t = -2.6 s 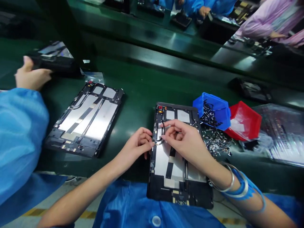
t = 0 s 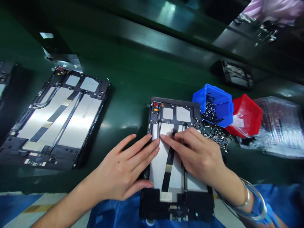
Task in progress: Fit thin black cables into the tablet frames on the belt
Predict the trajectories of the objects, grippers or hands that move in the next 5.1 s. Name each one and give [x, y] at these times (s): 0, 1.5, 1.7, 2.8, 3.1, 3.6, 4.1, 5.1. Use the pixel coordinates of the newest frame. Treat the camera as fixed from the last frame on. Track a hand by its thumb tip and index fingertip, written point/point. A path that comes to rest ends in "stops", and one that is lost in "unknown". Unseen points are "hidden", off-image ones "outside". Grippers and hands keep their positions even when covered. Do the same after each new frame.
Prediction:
black tablet frame: [176, 157] hidden hidden [206, 18] stops
black tablet frame: [236, 74] [236, 74] [236, 74] [236, 74] [236, 74] [236, 74] [236, 74] [229, 55]
thin black cable: hidden hidden [202, 116] [224, 130] [246, 132] [232, 139] [230, 145] [242, 138]
right hand: [178, 141]/[163, 135] [219, 120]/[215, 119] [208, 117]/[206, 117] [237, 135]/[232, 133] [256, 141]/[253, 136] [246, 142]/[236, 142] [244, 148]/[244, 151] [241, 136]/[244, 137]

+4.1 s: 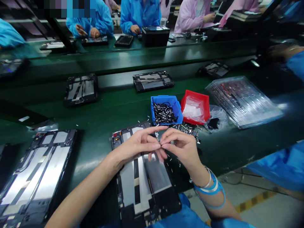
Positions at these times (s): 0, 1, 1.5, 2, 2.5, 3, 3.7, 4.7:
black tablet frame: [153, 81] [148, 78] [113, 181] [144, 178] stops
thin black cable: [160, 143] [175, 132] [192, 127] [125, 173] [119, 173] [118, 173] [121, 171] [122, 166]
left hand: [161, 138]/[165, 122] [140, 79]/[139, 80] outside/[124, 218] unknown
right hand: [161, 143]/[163, 145] [172, 131]/[171, 132] [183, 130]/[189, 128] [119, 182]/[118, 171] [115, 180]/[112, 173] [116, 168]/[119, 170] [128, 172]/[119, 177] [129, 156]/[119, 157]

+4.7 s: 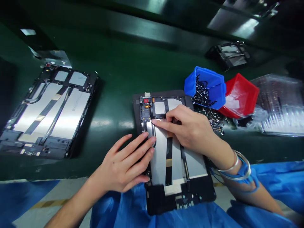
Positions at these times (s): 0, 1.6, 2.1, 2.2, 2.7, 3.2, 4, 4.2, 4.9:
black tablet frame: [174, 149] [160, 30] [142, 11] stops
black tablet frame: [232, 54] [232, 54] [232, 54] [232, 54] [232, 54] [232, 54] [232, 54] [232, 54] [183, 43]
thin black cable: hidden [199, 103] [234, 92] [219, 103] [217, 113] [208, 117] [225, 107] [218, 109] [269, 98]
left hand: [150, 180]/[153, 153] [143, 43]/[135, 46] [170, 54]/[166, 45] [200, 75]/[193, 87] [228, 118]/[218, 124] [203, 121]/[212, 125] [215, 118]/[208, 112] [218, 124]/[209, 118] [190, 45]/[187, 40]
right hand: [166, 124]/[151, 122] [208, 104]/[202, 103] [233, 94]/[232, 95] [223, 101]/[222, 102] [220, 112]/[209, 113] [210, 121]/[206, 118] [227, 114]/[223, 109] [225, 107]/[214, 108] [251, 100]/[253, 100]

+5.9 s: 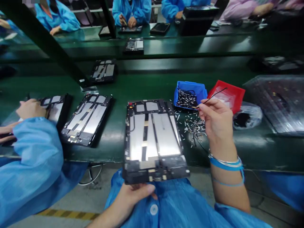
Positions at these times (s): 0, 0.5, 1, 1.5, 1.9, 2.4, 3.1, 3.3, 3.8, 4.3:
thin black cable: [210, 98] [138, 129] [139, 132] [140, 135] [140, 134] [141, 134] [139, 133] [139, 133] [140, 133] [139, 129]
left hand: [154, 187]/[157, 183] [120, 164]/[126, 155] [124, 151]/[134, 145] [126, 150]/[134, 145] [126, 148]/[134, 145] [126, 148]/[134, 145] [133, 160]/[139, 139] [134, 158]/[140, 140] [136, 156]/[142, 139] [136, 156]/[142, 140]
right hand: [197, 105]/[202, 102] [136, 136]/[136, 131] [138, 136]/[135, 133] [138, 132]/[139, 134] [138, 131]/[140, 133] [137, 131]/[140, 133] [138, 131]/[141, 133] [139, 131]/[140, 133] [140, 131]/[140, 134] [148, 130]/[140, 129]

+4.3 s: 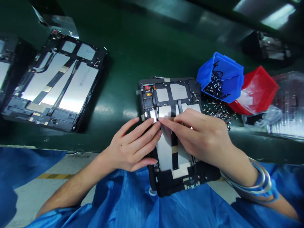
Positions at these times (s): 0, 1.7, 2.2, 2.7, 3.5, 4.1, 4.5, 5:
black tablet frame: [178, 133] [178, 133] [173, 108] [185, 57] hidden hidden hidden hidden
thin black cable: [158, 119] [158, 119] [136, 72] hidden hidden hidden hidden hidden
thin black cable: hidden hidden hidden [212, 88] [234, 85] [224, 91] [234, 98] [214, 107]
left hand: [159, 163]/[160, 134] [151, 144]/[159, 122] [128, 143]/[147, 98] unknown
right hand: [175, 125]/[161, 120] [208, 133]/[205, 121] [215, 126]/[197, 101] [220, 90]/[216, 89] [242, 84]/[238, 87] [239, 96]/[229, 91] [248, 102]/[233, 99] [230, 108]/[217, 108]

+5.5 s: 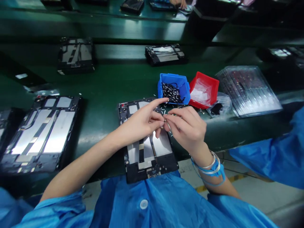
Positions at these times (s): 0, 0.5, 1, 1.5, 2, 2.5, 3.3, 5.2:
thin black cable: [164, 118] [128, 132] [130, 129] stops
left hand: [164, 122]/[168, 99] [111, 155]/[115, 142] [114, 153]/[123, 141] [126, 155]/[127, 137] [129, 157]/[130, 137] [130, 156]/[131, 138] [122, 163]/[115, 142] [122, 143]/[114, 126]
right hand: [168, 117]/[161, 120] [122, 132]/[123, 126] [125, 127]/[126, 125] [128, 124]/[128, 125] [128, 124]/[128, 124] [132, 119]/[128, 116] [164, 129]/[163, 118] [167, 140]/[166, 128]

